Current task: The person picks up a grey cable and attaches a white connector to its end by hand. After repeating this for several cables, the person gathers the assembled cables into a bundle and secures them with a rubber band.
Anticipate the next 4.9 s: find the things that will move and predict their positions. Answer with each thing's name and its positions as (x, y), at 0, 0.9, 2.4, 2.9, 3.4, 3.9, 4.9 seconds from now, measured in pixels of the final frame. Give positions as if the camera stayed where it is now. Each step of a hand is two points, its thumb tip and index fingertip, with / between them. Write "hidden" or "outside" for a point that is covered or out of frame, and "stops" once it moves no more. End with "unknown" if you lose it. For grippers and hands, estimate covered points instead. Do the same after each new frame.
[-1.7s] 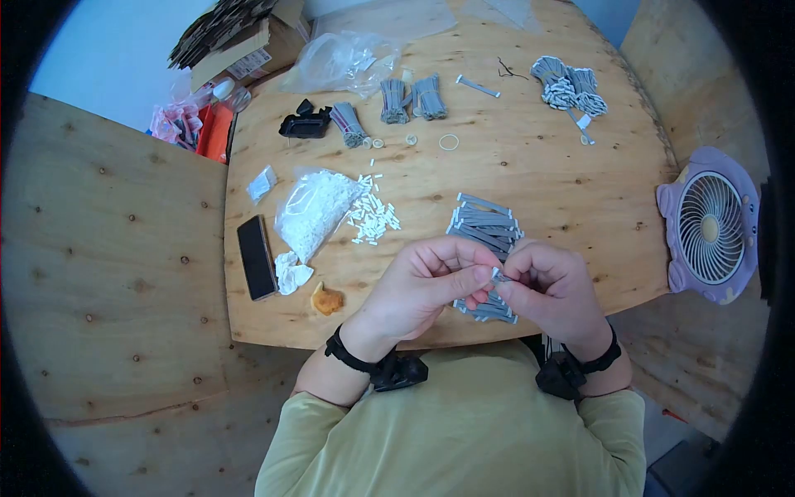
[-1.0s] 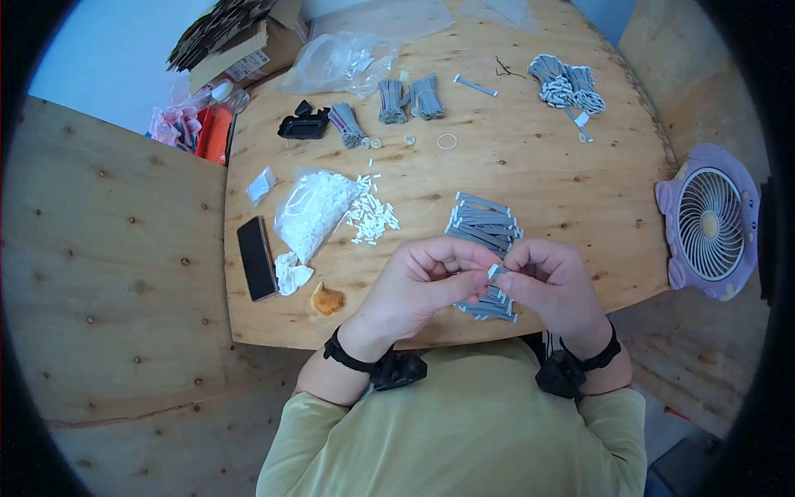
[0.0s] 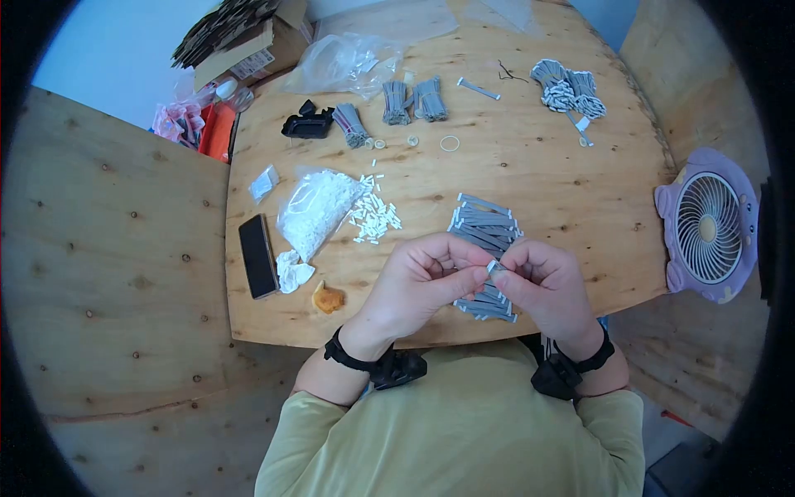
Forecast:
flat grey cable: (499, 267) (489, 266) (492, 345) (483, 422) (495, 323) (477, 224) (485, 217)
small white connector: (492, 265) (479, 265) hidden (477, 418) (488, 311) (473, 214) (481, 204)
left hand: (481, 274)/(487, 261) (473, 275)/(476, 258) (480, 342)/(486, 336) (457, 411)/(471, 400) (466, 300)/(485, 294) (459, 210)/(472, 205) (465, 217)/(474, 194)
right hand: (501, 277)/(505, 278) (500, 278)/(500, 273) (498, 359)/(495, 356) (492, 442)/(492, 436) (508, 334)/(521, 328) (487, 229)/(495, 224) (499, 220)/(504, 213)

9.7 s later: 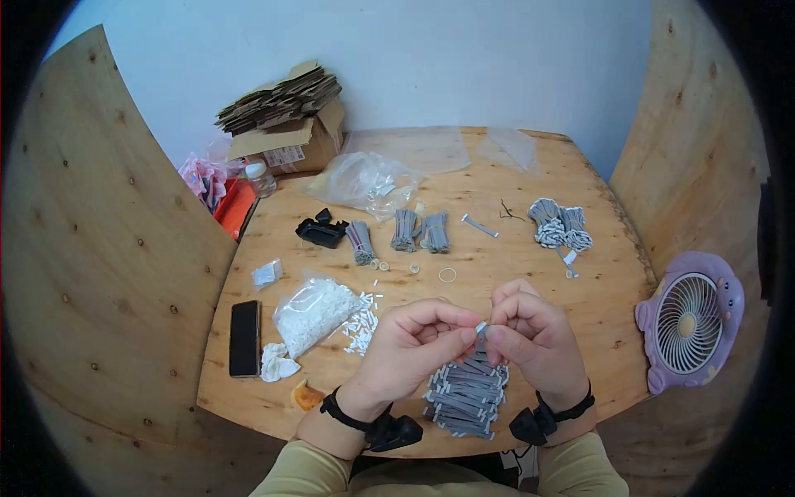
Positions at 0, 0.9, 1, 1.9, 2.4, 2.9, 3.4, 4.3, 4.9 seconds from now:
flat grey cable: (483, 334) (485, 336) (484, 335) (484, 335) (481, 334) (512, 298) (493, 305) (483, 319) (482, 320)
small white connector: (481, 326) (480, 327) (481, 326) (481, 327) (515, 300) (547, 270) hidden hidden hidden
right hand: (492, 334)/(495, 334) (498, 341)/(497, 334) (499, 338)/(497, 332) (492, 334)/(492, 331) (487, 339)/(487, 331) (529, 284)/(528, 280) (495, 310)/(490, 307) (482, 325)/(480, 324) (481, 327)/(479, 327)

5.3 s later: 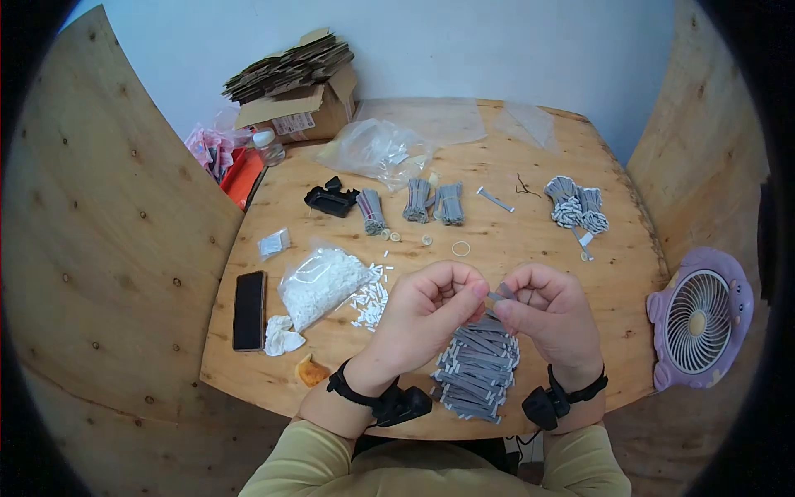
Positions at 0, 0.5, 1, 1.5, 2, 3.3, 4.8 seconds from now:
flat grey cable: (503, 292) (533, 291) (564, 300) (536, 298) (529, 274) (505, 289) (506, 290)
small white connector: hidden hidden (401, 313) (447, 300) (517, 277) (499, 284) (498, 289)
left hand: (481, 290)/(486, 289) (400, 288)/(399, 290) (401, 321)/(393, 318) (440, 303)/(444, 294) (504, 284)/(511, 269) (488, 283)/(497, 273) (488, 294)/(498, 278)
right hand: (503, 299)/(501, 294) (535, 302)/(534, 298) (566, 309)/(564, 305) (540, 306)/(537, 300) (531, 283)/(522, 279) (509, 298)/(510, 293) (510, 297)/(510, 292)

